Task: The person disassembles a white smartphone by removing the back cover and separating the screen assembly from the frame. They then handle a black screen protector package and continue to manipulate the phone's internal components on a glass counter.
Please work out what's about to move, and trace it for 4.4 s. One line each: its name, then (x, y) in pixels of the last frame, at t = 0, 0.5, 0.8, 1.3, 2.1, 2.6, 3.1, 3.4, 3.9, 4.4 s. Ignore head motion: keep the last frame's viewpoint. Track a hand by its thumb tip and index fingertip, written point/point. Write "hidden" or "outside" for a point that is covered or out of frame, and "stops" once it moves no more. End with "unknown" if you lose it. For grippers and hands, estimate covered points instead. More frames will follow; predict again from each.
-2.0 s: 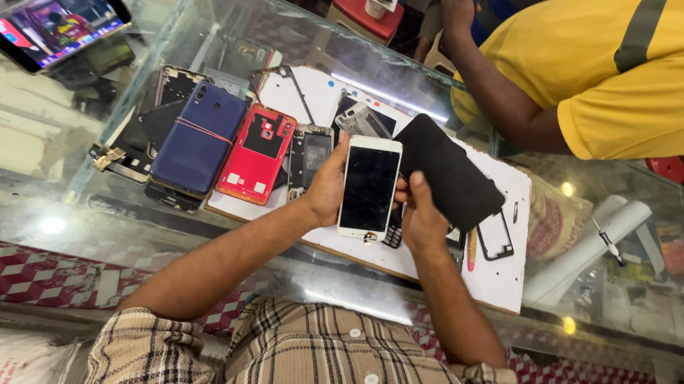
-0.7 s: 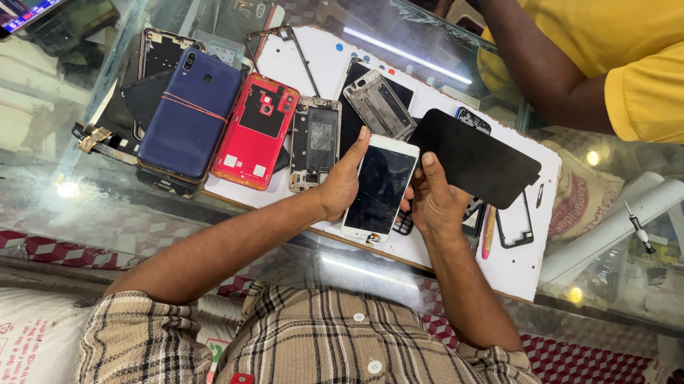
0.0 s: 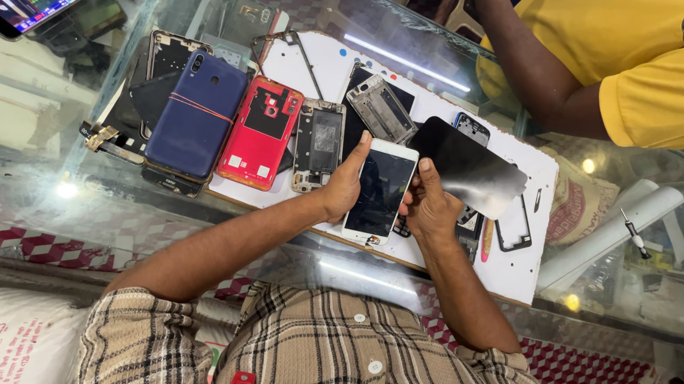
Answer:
white smartphone: (379, 192) (381, 191) (384, 184) (394, 195) (389, 195) (390, 196) (390, 198) stops
black screen protector package: (466, 167) (469, 162) (477, 153) (493, 162) (479, 166) (478, 169) (476, 168) (464, 173) (460, 177) (469, 170)
left hand: (366, 130)/(410, 164) (365, 129)/(415, 170) (370, 123)/(416, 167) (380, 138)/(422, 179) (384, 133)/(424, 171) (379, 132)/(425, 174) (379, 138)/(422, 178) (370, 141)/(416, 176) (373, 145)/(416, 181) (373, 142)/(419, 184)
right hand: (428, 160)/(417, 176) (449, 170)/(424, 159) (442, 161)/(430, 167) (451, 166)/(435, 157) (443, 162)/(429, 167) (450, 166)/(429, 162) (444, 168)/(431, 171) (434, 174)/(416, 177) (433, 176)/(413, 182) (439, 178)/(437, 167)

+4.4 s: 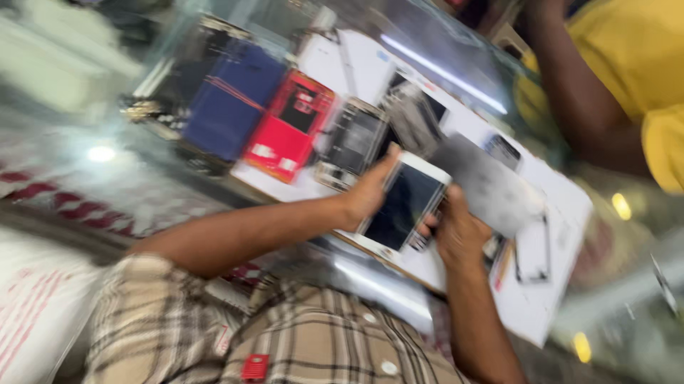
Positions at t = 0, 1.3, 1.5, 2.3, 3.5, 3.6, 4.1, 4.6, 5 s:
white smartphone: (403, 207) (405, 204) (409, 205) (393, 211) (393, 233) (391, 232) (404, 215) (406, 216) (399, 229)
black screen protector package: (487, 186) (487, 180) (490, 183) (465, 191) (451, 250) (450, 248) (458, 230) (455, 230) (460, 240)
left hand: (396, 148)/(436, 194) (400, 144)/(436, 186) (405, 147)/(440, 188) (386, 152)/(427, 195) (418, 186)/(431, 233) (416, 183)/(429, 228) (420, 167)/(437, 206) (419, 168)/(438, 208) (420, 182)/(431, 218)
right hand: (456, 191)/(455, 180) (460, 179)/(446, 181) (462, 180)/(447, 185) (440, 191)/(418, 194) (450, 215)/(446, 204) (444, 205)/(442, 209) (456, 183)/(454, 183) (463, 180)/(460, 183) (455, 194)/(456, 192)

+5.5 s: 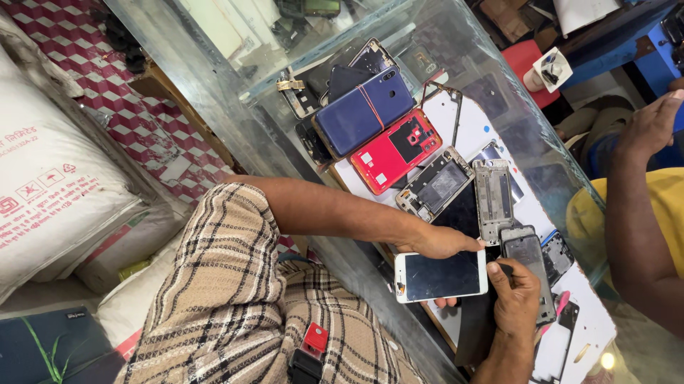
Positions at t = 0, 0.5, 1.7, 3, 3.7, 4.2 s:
white smartphone: (441, 274) (446, 277) (435, 274) (440, 266) (430, 260) (430, 260)
black screen protector package: (481, 311) (489, 312) (488, 273) (477, 294) (465, 288) (473, 288)
left hand: (486, 245)/(470, 285) (485, 245)/(477, 284) (486, 253)/(473, 251) (485, 239)/(466, 279) (469, 230)/(454, 269) (475, 236)/(455, 275)
right hand: (490, 265)/(488, 265) (506, 266)/(501, 263) (484, 257)/(482, 259) (485, 248)/(480, 259) (477, 240)/(468, 247) (479, 246)/(473, 254)

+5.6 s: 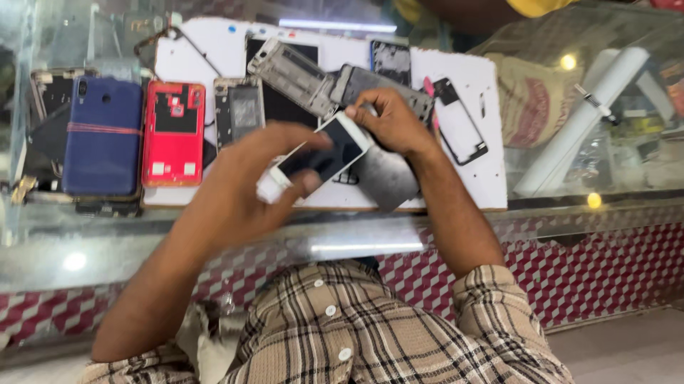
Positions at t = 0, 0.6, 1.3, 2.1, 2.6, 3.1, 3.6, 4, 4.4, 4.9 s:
white smartphone: (317, 158) (317, 158) (317, 158) (314, 139) (313, 131) (311, 143) (315, 150) (316, 151) (311, 153) (304, 158)
black screen protector package: (376, 160) (374, 154) (389, 142) (377, 144) (370, 143) (372, 152) (369, 159) (368, 157) (366, 160) (364, 161)
left hand: (321, 187)/(324, 145) (369, 377)/(380, 357) (323, 356)/(348, 346) (338, 164)/(319, 93) (338, 156)/(325, 83) (333, 164)/(324, 94) (334, 170)/(325, 103) (335, 170)/(322, 105) (335, 171)/(320, 105) (328, 172)/(319, 110)
right hand: (347, 110)/(355, 120) (349, 111)/(355, 111) (377, 100)/(383, 94) (352, 101)/(354, 101) (355, 94)/(356, 96) (349, 105)/(350, 105) (350, 106)/(351, 110) (351, 104)/(351, 109) (349, 105)/(349, 108) (336, 111)/(342, 118)

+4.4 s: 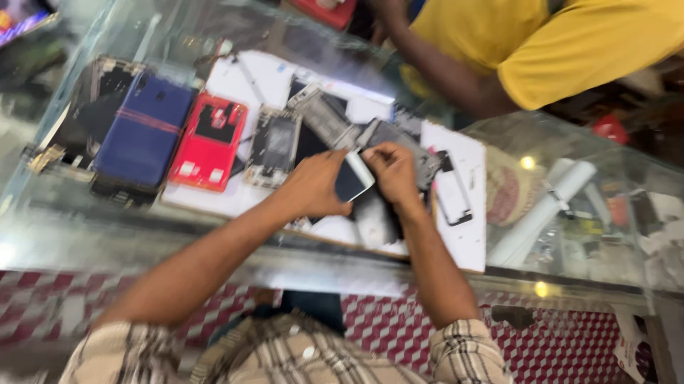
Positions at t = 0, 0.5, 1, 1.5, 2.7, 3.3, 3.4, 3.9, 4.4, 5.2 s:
black screen protector package: (374, 201) (373, 202) (393, 192) (398, 196) (391, 196) (397, 193) (400, 190) (404, 186) (399, 188) (395, 188)
left hand: (350, 206)/(344, 149) (345, 206)/(343, 153) (354, 207)/(349, 164) (357, 209)/(360, 164) (355, 206)/(349, 158) (360, 204)/(353, 157) (360, 204)/(354, 149) (359, 201)/(354, 147) (365, 193)/(355, 133) (359, 197)/(371, 168)
right hand: (365, 152)/(364, 155) (353, 156)/(359, 162) (374, 146)/(376, 152) (379, 151)/(382, 152) (376, 148)/(376, 151) (384, 145)/(386, 150) (386, 144)/(389, 150) (388, 168)/(387, 152) (385, 165)/(385, 160) (399, 164)/(384, 162)

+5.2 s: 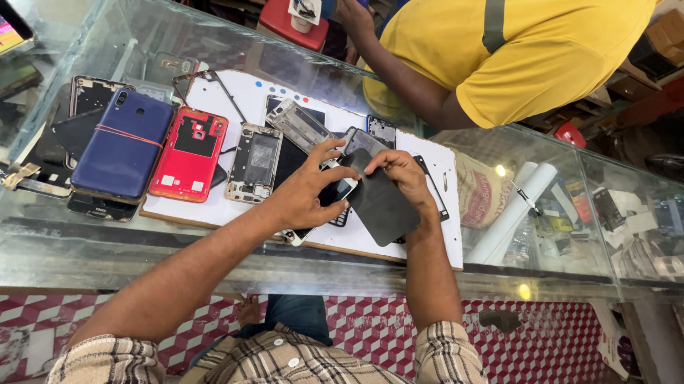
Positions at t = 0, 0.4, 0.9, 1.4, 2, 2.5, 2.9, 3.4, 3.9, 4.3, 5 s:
white smartphone: (318, 205) (314, 205) (315, 201) (319, 196) (316, 193) (320, 198) (325, 195) (324, 200) (325, 188) (325, 196) (331, 199)
black screen protector package: (379, 197) (384, 191) (426, 119) (400, 133) (406, 138) (409, 145) (405, 145) (395, 146) (393, 142) (378, 147) (385, 140)
left hand: (346, 207)/(356, 179) (343, 205)/(352, 177) (342, 198)/(346, 170) (347, 191)/(350, 165) (342, 184)/(340, 156) (343, 190)/(338, 155) (348, 194)/(349, 163) (355, 207)/(357, 136) (342, 205)/(329, 160) (343, 211)/(324, 162) (347, 214)/(329, 166)
right hand: (382, 173)/(367, 173) (375, 191)/(370, 175) (431, 134)/(424, 133) (403, 142)/(407, 135) (407, 147)/(411, 142) (403, 163)/(415, 160) (395, 165)/(406, 161) (362, 168)/(365, 147) (363, 163)/(367, 148) (364, 162)/(366, 148) (356, 162)/(364, 151)

